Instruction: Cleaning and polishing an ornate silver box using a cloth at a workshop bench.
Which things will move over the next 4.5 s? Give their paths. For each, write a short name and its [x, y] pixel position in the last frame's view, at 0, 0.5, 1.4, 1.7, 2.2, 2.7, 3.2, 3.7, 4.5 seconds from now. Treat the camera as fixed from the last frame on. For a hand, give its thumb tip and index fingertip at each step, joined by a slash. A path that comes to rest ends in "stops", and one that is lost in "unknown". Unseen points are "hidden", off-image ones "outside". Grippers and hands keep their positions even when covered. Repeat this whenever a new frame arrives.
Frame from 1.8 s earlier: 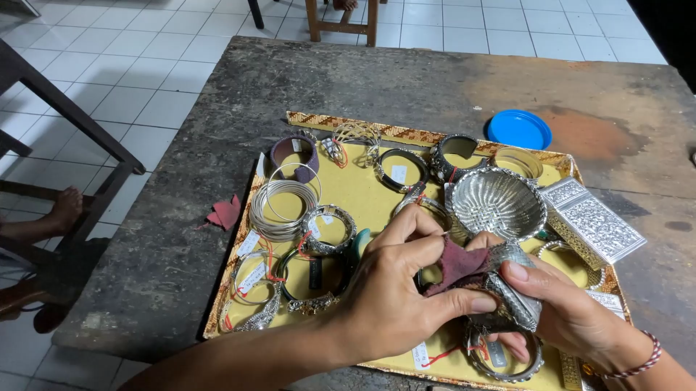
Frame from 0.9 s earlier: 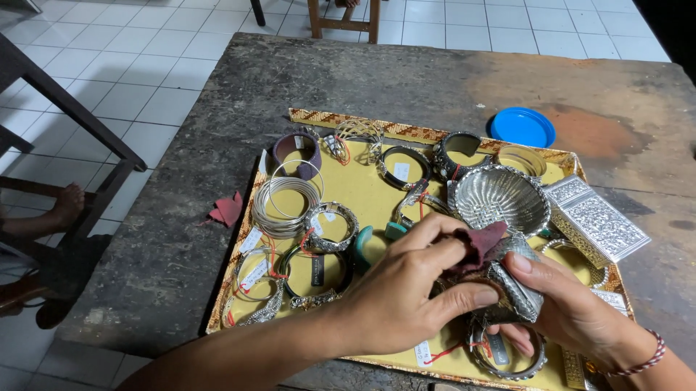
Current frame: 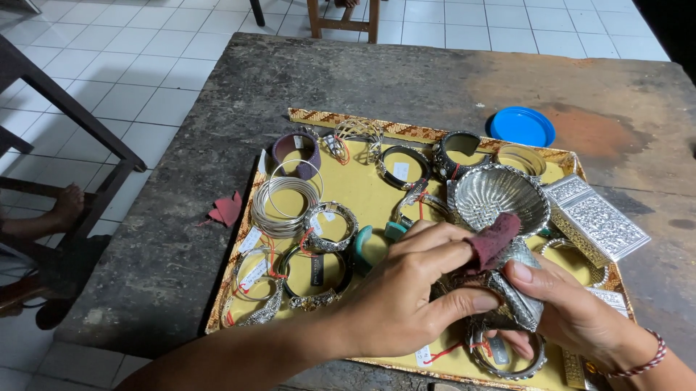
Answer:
small woven-pattern silver box: [509, 289] [504, 261] [505, 262] [507, 272] [507, 271] [509, 254] [484, 248] [492, 248] [521, 219]
maroon polishing cloth: [492, 241] [471, 227] [489, 219] [457, 245] [484, 230] [502, 230] [466, 220] [478, 214] [501, 190]
left hand: [493, 299]/[492, 262] [481, 258]/[474, 230] [487, 273]/[496, 227] [488, 280]/[462, 265] [489, 276]/[478, 254] [510, 300]/[491, 251] [489, 266]/[471, 228] [490, 274]/[495, 201] [527, 245]/[503, 199]
right hand: [503, 269]/[505, 323] [522, 247]/[483, 241] [519, 248]/[490, 240] [518, 257]/[471, 236] [520, 247]/[463, 212] [519, 232]/[485, 218] [503, 254]/[485, 222] [512, 262]/[469, 231] [553, 191]/[503, 251]

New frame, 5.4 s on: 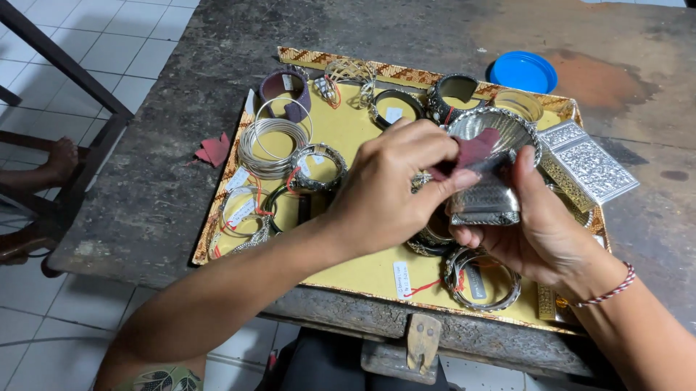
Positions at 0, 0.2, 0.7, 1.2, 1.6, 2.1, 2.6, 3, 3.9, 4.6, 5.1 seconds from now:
small woven-pattern silver box: [485, 191] [502, 176] [485, 182] [490, 185] [487, 192] [489, 191] [490, 193] [492, 195] stops
maroon polishing cloth: [470, 151] [494, 152] [475, 135] [472, 145] [457, 161] [466, 153] [477, 142] [465, 167] [472, 158] [467, 160] [457, 172]
left hand: [470, 177]/[459, 168] [502, 211]/[480, 185] [487, 203]/[472, 165] [485, 196]/[453, 173] [488, 202]/[443, 179] [486, 204]/[471, 163] [495, 207]/[476, 164] [498, 209]/[453, 183] [494, 202]/[477, 149] [491, 202]/[474, 148] [492, 205]/[451, 183]
right hand: [524, 149]/[460, 164] [543, 129]/[477, 139] [508, 148]/[460, 155] [514, 149]/[469, 173] [499, 164]/[457, 186] [502, 165]/[462, 185] [507, 168]/[467, 184] [504, 168]/[463, 196] [502, 166]/[470, 186] stops

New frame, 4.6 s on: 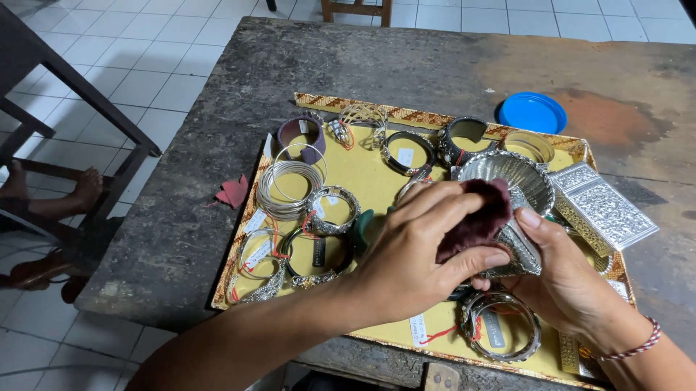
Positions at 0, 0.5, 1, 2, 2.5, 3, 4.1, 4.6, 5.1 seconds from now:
small woven-pattern silver box: [509, 239] [512, 241] [514, 241] [519, 244] [523, 251] [519, 242] [523, 227] [524, 239] [501, 261]
maroon polishing cloth: [481, 215] [471, 227] [481, 228] [491, 212] [488, 222] [478, 232] [502, 191] [484, 221] [507, 224]
left hand: [506, 258]/[487, 202] [507, 261]/[465, 238] [504, 256]/[475, 229] [506, 260]/[493, 212] [505, 263]/[486, 205] [504, 257]/[472, 229] [516, 281]/[501, 198] [504, 256]/[481, 230] [508, 279]/[510, 240]
right hand: [516, 210]/[487, 226] [519, 212]/[482, 229] [518, 214]/[487, 230] [534, 209]/[495, 224] [524, 210]/[489, 224] [523, 210]/[492, 236] [545, 201]/[511, 194] [536, 200]/[501, 209] [538, 234]/[467, 221]

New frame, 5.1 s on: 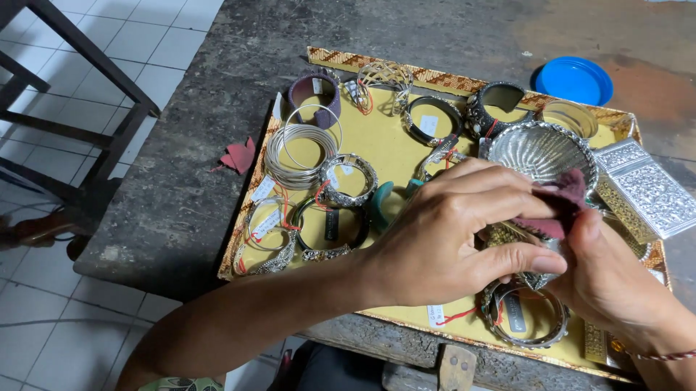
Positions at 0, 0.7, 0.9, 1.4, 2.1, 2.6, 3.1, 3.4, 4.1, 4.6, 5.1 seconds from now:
small woven-pattern silver box: [533, 243] [532, 248] [541, 249] [542, 245] [539, 248] [541, 242] [556, 240] [565, 220] [561, 218] [548, 226] [550, 224]
maroon polishing cloth: [558, 204] [550, 204] [519, 220] [546, 201] [540, 206] [548, 190] [526, 198] [572, 172] [559, 167] [525, 177] [524, 197]
left hand: [555, 266]/[558, 223] [549, 261]/[558, 214] [558, 270]/[508, 234] [552, 258]/[552, 210] [554, 263]/[547, 217] [554, 268]/[551, 200] [561, 257]/[529, 206] [559, 274]/[558, 168] [539, 223]/[542, 173] [524, 202]/[516, 198] [543, 239]/[515, 207]
right hand: [585, 217]/[494, 199] [583, 192]/[497, 181] [579, 193]/[505, 228] [583, 184]/[509, 201] [576, 187]/[505, 202] [580, 181]/[510, 183] [594, 203]/[524, 192] [604, 191]/[550, 171] [609, 201]/[565, 180] [574, 227]/[525, 179] [578, 195]/[522, 197]

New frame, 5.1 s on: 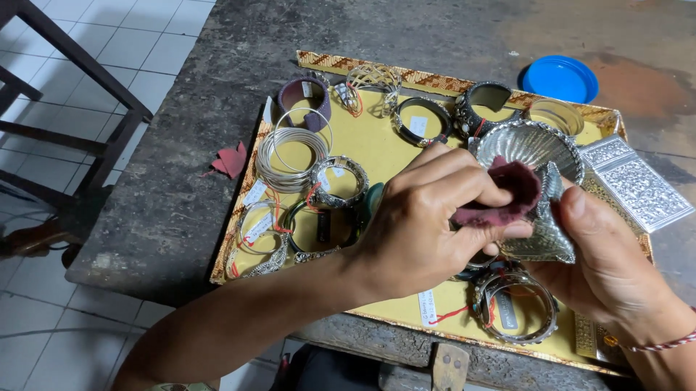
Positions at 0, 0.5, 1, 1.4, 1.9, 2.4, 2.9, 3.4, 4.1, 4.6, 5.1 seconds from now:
small woven-pattern silver box: [537, 220] [527, 228] [522, 227] [523, 226] [527, 229] [526, 230] [529, 233] [528, 233] [522, 238] stops
maroon polishing cloth: [508, 193] [519, 179] [513, 175] [528, 165] [521, 167] [520, 174] [516, 176] [526, 172] [513, 178] stops
left hand: [527, 234]/[500, 204] [525, 226]/[522, 185] [518, 221]/[514, 191] [517, 218]/[521, 172] [520, 222]/[526, 177] [521, 227]/[525, 183] [524, 227]/[525, 189] [526, 229]/[533, 184] [525, 228]/[523, 189] [524, 228]/[527, 187] [527, 225]/[521, 191]
right hand: [563, 190]/[510, 194] [561, 193]/[512, 188] [555, 182]/[494, 199] [553, 180]/[490, 197] [550, 175]/[494, 191] [546, 178]/[488, 185] [550, 180]/[493, 189] [556, 180]/[498, 179] [545, 186]/[494, 188] stops

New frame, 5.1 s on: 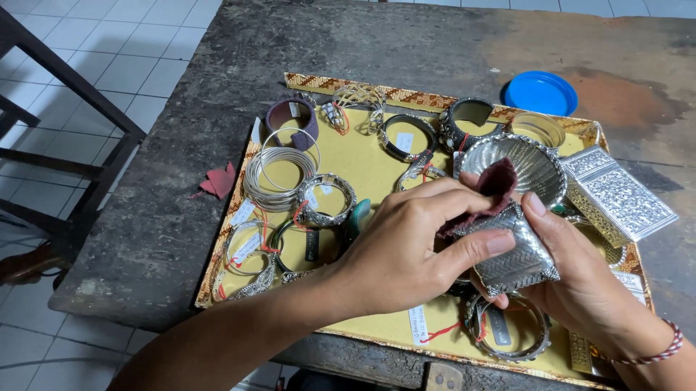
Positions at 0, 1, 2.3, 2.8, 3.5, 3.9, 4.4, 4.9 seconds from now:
small woven-pattern silver box: [509, 250] [512, 252] [507, 258] [499, 245] [522, 246] [522, 243] [524, 257] [519, 264]
maroon polishing cloth: [492, 190] [503, 184] [488, 203] [473, 189] [532, 193] [529, 193] [512, 218] [505, 227]
left hand: [506, 239]/[502, 205] [505, 243]/[509, 199] [504, 246]/[474, 230] [493, 228]/[464, 216] [510, 247]/[528, 203] [515, 276]/[529, 192] [519, 291]/[510, 231] [509, 304]/[527, 205]
right hand: [524, 199]/[481, 206] [524, 199]/[474, 176] [522, 200]/[468, 173] [502, 298]/[481, 172] [532, 243]/[494, 271] [555, 230]/[514, 275] [548, 246]/[499, 271] [542, 266]/[476, 243]

